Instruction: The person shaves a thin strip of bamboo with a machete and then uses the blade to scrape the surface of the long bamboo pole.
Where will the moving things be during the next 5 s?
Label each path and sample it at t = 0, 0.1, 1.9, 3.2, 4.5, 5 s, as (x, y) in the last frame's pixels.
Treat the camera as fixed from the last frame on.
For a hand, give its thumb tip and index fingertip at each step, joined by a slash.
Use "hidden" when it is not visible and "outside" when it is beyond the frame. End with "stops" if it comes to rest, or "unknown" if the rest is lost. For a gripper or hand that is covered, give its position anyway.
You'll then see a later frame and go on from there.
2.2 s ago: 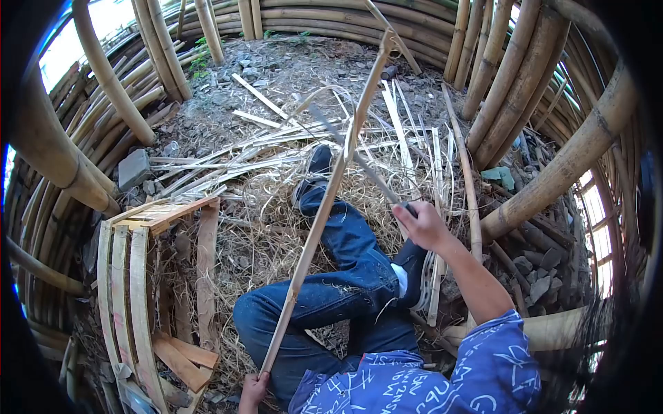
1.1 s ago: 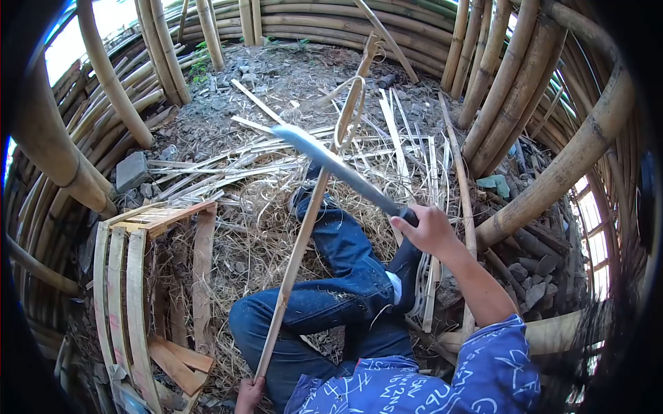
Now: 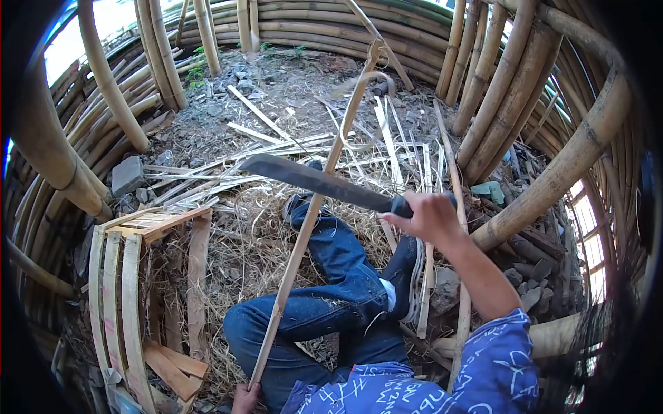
machete with black handle: (340, 189) (375, 110) (385, 143) (416, 168) (319, 227) (266, 286)
long thin bamboo strip: (314, 209) (313, 203) (338, 225) (342, 247) (332, 237) (284, 258)
left hand: (259, 383)/(260, 390) (258, 380)/(259, 389) (249, 387)/(252, 391) (242, 387)/(246, 390) (252, 382)/(252, 396) (260, 372)/(260, 385)
right hand: (386, 211)/(411, 207) (414, 147)/(436, 155) (423, 188)/(433, 198) (430, 197)/(420, 225) (360, 271)/(380, 272) (313, 320)/(332, 318)

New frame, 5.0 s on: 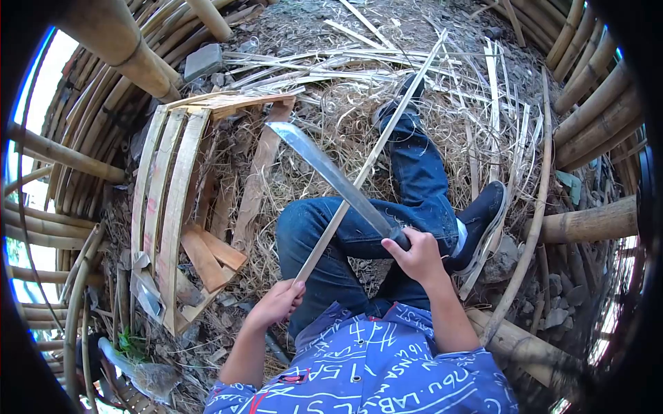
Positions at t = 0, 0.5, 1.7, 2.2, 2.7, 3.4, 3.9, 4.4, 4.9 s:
machete with black handle: (344, 186) (324, 200) (350, 150) (298, 217) (306, 201) (336, 175) (359, 163) (277, 233) (273, 236)
long thin bamboo strip: (371, 161) (356, 148) (372, 142) (353, 152) (352, 153) (358, 152) (363, 152) (345, 165) (327, 168)
left hand: (302, 281)/(297, 296) (308, 264)/(308, 279) (307, 252)/(305, 278) stops
right hand: (383, 239)/(402, 243) (359, 248)/(375, 253) (378, 192)/(398, 196) (334, 237)/(362, 228) (348, 221)/(374, 211) (380, 201)/(406, 193) (398, 206)/(422, 204) (323, 256)/(353, 243) (320, 251)/(349, 234)

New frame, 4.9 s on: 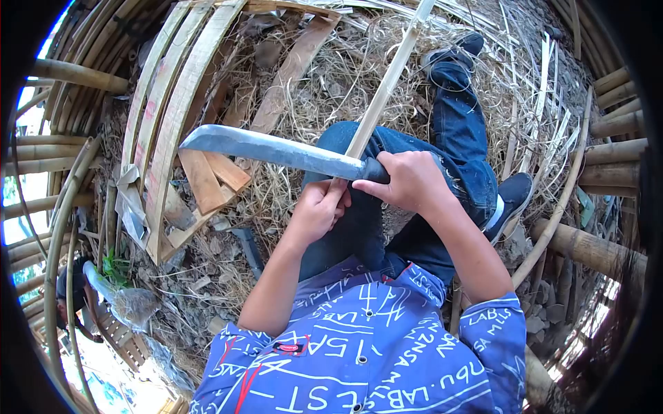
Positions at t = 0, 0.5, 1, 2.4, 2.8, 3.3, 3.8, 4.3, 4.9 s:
machete with black handle: (298, 155) (321, 129) (343, 115) (394, 76) (375, 75) (369, 106) (366, 128) (371, 111) (413, 64)
long thin bamboo strip: (385, 89) (380, 99) (383, 96) (404, 92) (401, 93) (412, 89) (430, 78) (432, 71) (423, 76)
left hand: (342, 173)/(343, 201) (342, 175)/(342, 200) (339, 176)/(339, 201) (341, 183)/(339, 206) (341, 185)/(337, 206) (342, 187)/(339, 207) stops
right hand: (356, 185)/(391, 172) (379, 161)/(414, 151) (403, 150)/(434, 143) (440, 118)/(467, 120) (433, 119)/(458, 118) (439, 128)/(466, 124) (434, 145)/(463, 138) (434, 143)/(464, 139) (457, 115)/(482, 125)

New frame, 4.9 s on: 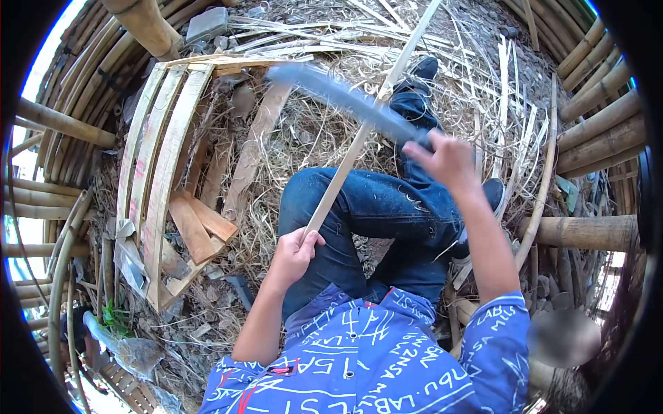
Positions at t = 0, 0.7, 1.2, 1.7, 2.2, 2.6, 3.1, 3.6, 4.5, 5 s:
machete with black handle: (363, 107) (378, 105) (345, 123) (359, 115) (424, 74) (520, 67) (530, 108) (493, 143) (341, 154) (292, 153)
long thin bamboo strip: (373, 116) (372, 113) (400, 111) (399, 117) (408, 119) (395, 127) (424, 156) (418, 128) (361, 100) (373, 109)
left hand: (317, 228)/(320, 243) (316, 228)/(318, 243) (320, 232)/(317, 242) (318, 232)/(315, 243) (316, 236)/(314, 245) (267, 266)/(266, 274) (278, 284)/(278, 290) (294, 273)/(292, 285) (305, 235)/(314, 260) (302, 229)/(300, 235)
right hand: (408, 146)/(435, 148) (420, 140)/(446, 139) (408, 149)/(433, 146) (419, 143)/(442, 141) (464, 122)/(478, 134) (525, 115)/(530, 134) (523, 139)/(505, 159) (501, 171)/(471, 192) (362, 219)/(359, 236) (332, 220)/(344, 226)

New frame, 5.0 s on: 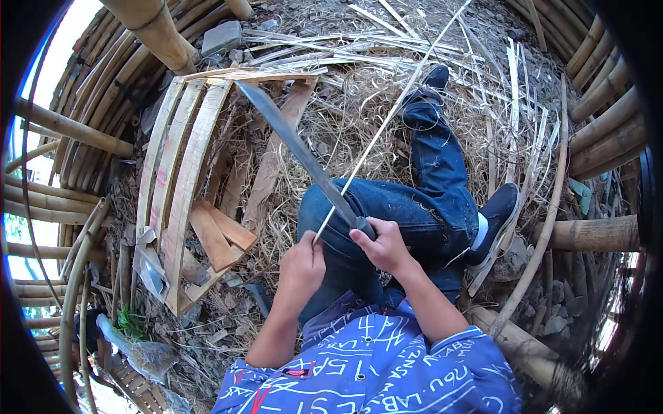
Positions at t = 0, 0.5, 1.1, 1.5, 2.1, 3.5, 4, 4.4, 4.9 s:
machete with black handle: (311, 166) (298, 182) (350, 144) (399, 114) (287, 202) (304, 185) (419, 95) (485, 82) (402, 105)
long thin bamboo strip: (386, 121) (388, 120) (381, 130) (388, 132) (375, 133) (382, 127) (398, 139) (402, 130) (411, 126)
left hand: (321, 237)/(319, 243) (324, 227)/(322, 234) (320, 229)/(317, 237) (324, 231)/(319, 237) (319, 232)/(320, 230) (320, 229)/(318, 235) stops
right hand: (350, 229)/(361, 234) (338, 232)/(358, 234) (387, 185)/(413, 188) (418, 159)/(435, 169) (331, 232)/(363, 226) (352, 216)/(381, 210) (439, 135)/(461, 146) (491, 111)/(502, 132) (439, 153)/(455, 159)

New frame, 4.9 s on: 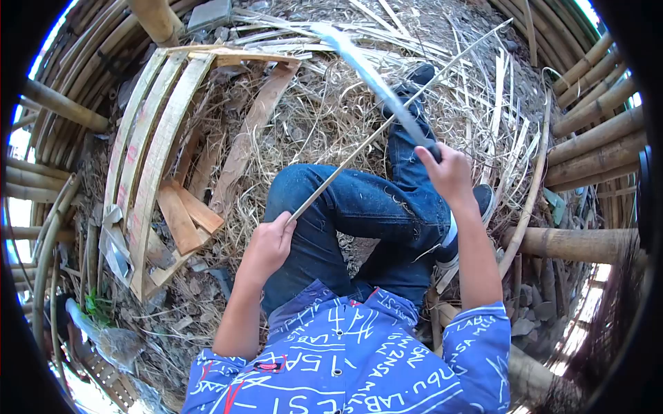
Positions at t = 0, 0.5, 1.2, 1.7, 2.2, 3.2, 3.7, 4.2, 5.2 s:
machete with black handle: (386, 95) (498, 94) (495, 133) (290, 143) (263, 188) (374, 116) (373, 117) (386, 106) (428, 107)
long thin bamboo strip: (394, 117) (418, 147) (402, 119) (364, 109) (357, 108) (368, 123) (369, 124) (376, 123) (394, 138)
left hand: (294, 220)/(289, 224) (282, 231)/(276, 233) (280, 230)/(276, 238) (289, 220)/(289, 236) (288, 219)/(287, 231) (287, 222)/(284, 235) (287, 223)/(283, 238) (288, 227)/(282, 236) (277, 249)/(273, 257)
right hand: (419, 147)/(434, 155) (503, 127)/(505, 148) (498, 152)/(487, 176) (339, 207)/(353, 214) (305, 219)/(336, 215) (410, 160)/(429, 169) (408, 162)/(426, 171) (414, 152)/(429, 161) (446, 158)/(453, 173)

